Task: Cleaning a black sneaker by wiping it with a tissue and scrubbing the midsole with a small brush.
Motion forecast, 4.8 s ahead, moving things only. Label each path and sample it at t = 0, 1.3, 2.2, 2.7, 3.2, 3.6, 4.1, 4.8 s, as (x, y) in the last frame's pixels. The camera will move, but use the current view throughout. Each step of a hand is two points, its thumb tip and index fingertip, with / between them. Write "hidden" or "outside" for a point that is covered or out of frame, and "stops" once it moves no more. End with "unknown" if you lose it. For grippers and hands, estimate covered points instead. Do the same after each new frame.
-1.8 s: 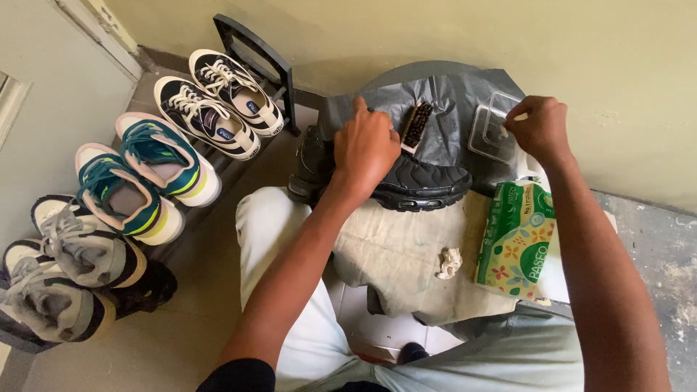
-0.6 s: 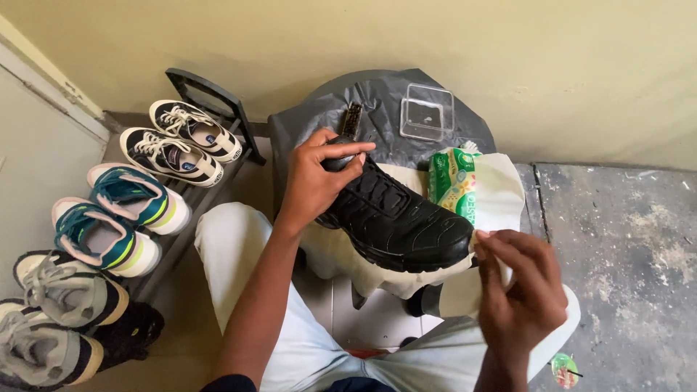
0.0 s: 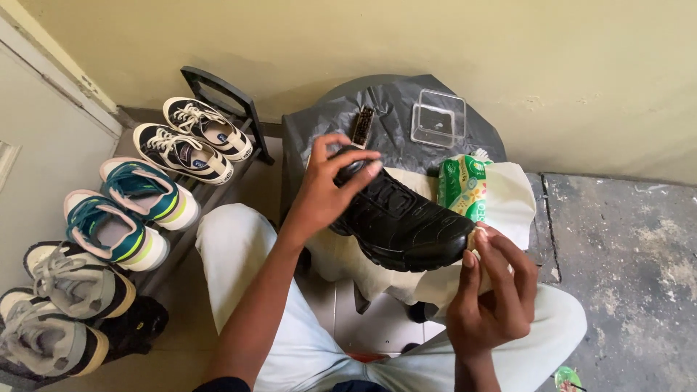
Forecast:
black sneaker: (394, 218) (381, 212) stops
white tissue: (470, 272) (465, 241) (462, 234) (455, 281) (460, 278) (454, 271) (452, 267) (453, 278)
left hand: (374, 169)/(378, 158) (410, 259)/(421, 202) (409, 260)/(424, 206) (409, 270)/(425, 210) (410, 265)/(426, 213) (411, 271)/(427, 214) stops
right hand: (475, 250)/(482, 236) (464, 233)/(466, 233) (467, 231)/(462, 226) (461, 237)/(465, 222) (472, 232)/(470, 234) (484, 242)/(470, 238) (485, 234)/(466, 238) (475, 243)/(475, 238)

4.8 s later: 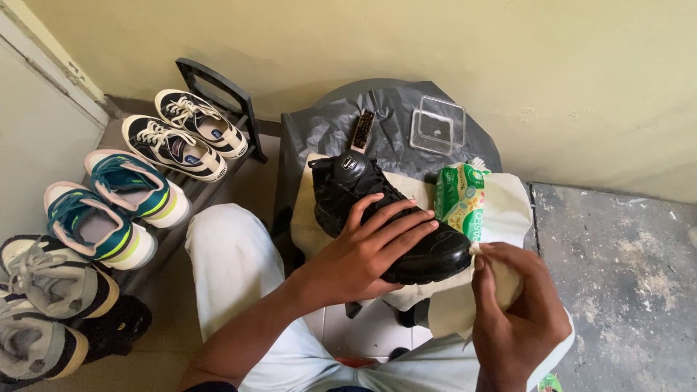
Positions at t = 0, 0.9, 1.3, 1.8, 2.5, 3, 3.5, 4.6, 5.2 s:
black sneaker: (386, 222) (384, 218) (383, 215) (381, 213) (379, 213) (380, 215) (380, 214) stops
white tissue: (462, 292) (450, 281) (445, 282) (438, 276) (433, 276) (457, 276) (464, 271) (441, 273) (444, 276)
left hand: (416, 282)/(435, 223) (416, 264)/(429, 215) (419, 265)/(429, 212) (419, 262)/(425, 210) (417, 262)/(425, 211) (420, 263)/(427, 214) (415, 260)/(426, 212) (410, 251)/(422, 207) (411, 255)/(421, 209)
right hand: (485, 256)/(486, 252) (450, 261)/(457, 266) (449, 258)/(452, 265) (438, 255)/(441, 256) (433, 247)/(439, 252) (451, 240)/(456, 237) (459, 240)/(464, 239) (475, 239)/(464, 239) (467, 236)/(463, 233)

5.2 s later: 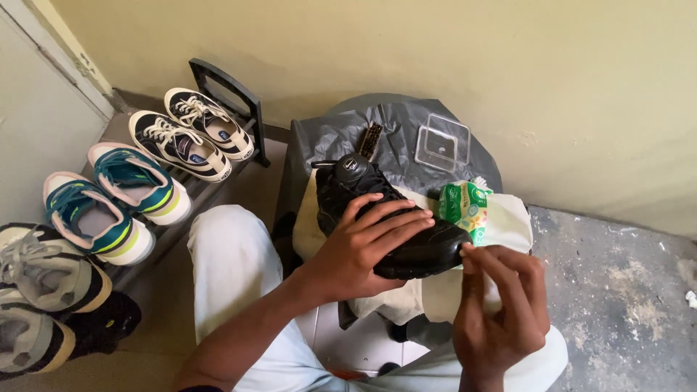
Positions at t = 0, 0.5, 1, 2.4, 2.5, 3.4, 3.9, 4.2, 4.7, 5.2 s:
black sneaker: (386, 220) (386, 220) (379, 221) (379, 235) (383, 242) (370, 231) (364, 226) stops
white tissue: (451, 290) (449, 297) (441, 300) (430, 308) (426, 309) (410, 273) (412, 275) (410, 269) (416, 270) (416, 287)
left hand: (416, 267)/(430, 222) (423, 301)/(432, 220) (426, 267)/(462, 236) (402, 262)/(442, 253) (392, 256)/(440, 255) (368, 223)/(421, 235) (355, 223)/(410, 221) (351, 219)/(406, 221) (350, 221)/(407, 223) (352, 227)/(408, 222)
right hand: (475, 251)/(472, 248) (464, 255)/(467, 253) (460, 263)/(467, 264) (451, 274)/(451, 285) (452, 272)/(449, 288) (417, 265)/(415, 270) (417, 247)/(418, 258) (417, 244)/(420, 256) (419, 240)/(437, 251) (418, 250)/(419, 244)

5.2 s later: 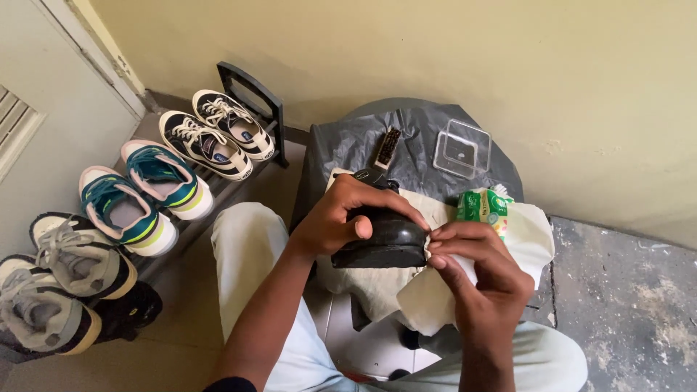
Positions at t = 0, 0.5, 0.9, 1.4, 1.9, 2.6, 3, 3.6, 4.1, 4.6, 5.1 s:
black sneaker: (378, 225) (383, 225) (385, 222) (387, 218) (384, 214) (380, 209) (378, 208) (386, 209) (385, 211) stops
white tissue: (427, 292) (448, 303) (431, 290) (436, 273) (428, 250) (423, 234) (421, 233) (448, 257) (487, 251) (502, 244) (409, 237)
left hand: (365, 228)/(422, 227) (366, 228)/(422, 226) (364, 224)/(421, 224) (365, 221)/(418, 222) (373, 216)/(414, 220) (369, 201)/(409, 209) (365, 200)/(406, 210) (370, 206)/(409, 214) stops
right hand: (431, 255)/(432, 249) (439, 250)/(441, 242) (429, 249)/(436, 239) (431, 247)/(436, 244) (428, 251)/(430, 243) (423, 236)/(427, 235) (422, 238)/(423, 235) (461, 215)/(457, 217) (495, 227)/(506, 210) (502, 235)/(511, 216) (414, 244)/(418, 232)

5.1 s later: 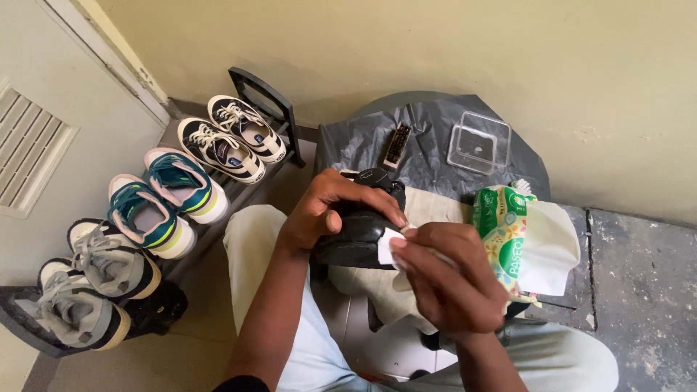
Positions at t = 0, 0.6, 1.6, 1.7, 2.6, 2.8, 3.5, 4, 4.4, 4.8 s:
black sneaker: (360, 224) (358, 223) (362, 227) (361, 225) (383, 251) (383, 253) (416, 236) (413, 257) (408, 273) (400, 257)
white tissue: (394, 250) (405, 253) (366, 253) (356, 248) (449, 298) (471, 302) (468, 304) (462, 336) (489, 270) (460, 233)
left hand: (334, 224)/(395, 223) (329, 215)/(391, 223) (317, 179)/(419, 225) (314, 175)/(417, 224) (368, 223)/(433, 246) (368, 229)/(432, 252) (373, 215)/(365, 191) (384, 213)/(384, 217) (409, 247)/(398, 218) (406, 225)/(399, 204)
right hand: (400, 257)/(403, 245) (407, 257)/(404, 250) (365, 268)/(353, 261) (362, 258)/(366, 266) (452, 268)/(444, 266) (476, 284)/(464, 278) (437, 280)/(452, 289) (437, 314)/(459, 288) (459, 275)/(469, 229) (425, 225)/(433, 210)

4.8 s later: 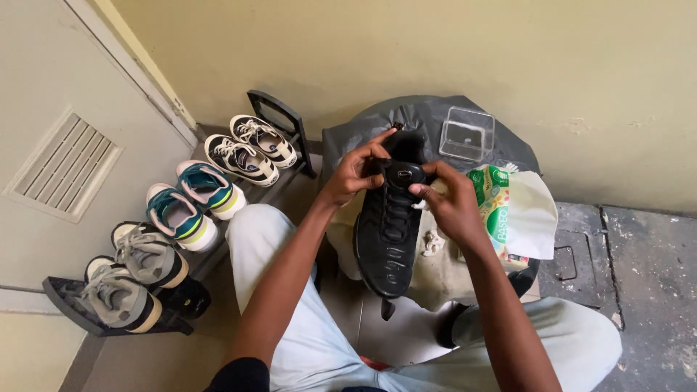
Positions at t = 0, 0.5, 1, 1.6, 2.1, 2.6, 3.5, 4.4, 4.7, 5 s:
black sneaker: (390, 220) (390, 217) (394, 213) (390, 215) (385, 205) (375, 200) (392, 194) stops
green brush with white bristles: (512, 168) (512, 168) (512, 168) (512, 168) (512, 168) (521, 132) (477, 133) (438, 234) (435, 226) (424, 224)
left hand: (389, 184)/(384, 170) (391, 185)/(385, 172) (378, 169)/(370, 133) (405, 182)/(402, 172) (393, 163)/(392, 161) (386, 156)/(381, 154) (369, 148)/(356, 153) (378, 174)/(367, 180) (387, 178)/(388, 179) (410, 182)/(408, 180)
right hand: (408, 188)/(414, 175) (404, 190)/(410, 179) (438, 183)/(442, 170) (598, 202)/(582, 172) (521, 199)/(531, 178) (536, 150)/(530, 143) (491, 141)/(497, 140) (436, 259)/(436, 251) (435, 248)/(443, 228) (422, 247)/(432, 225)

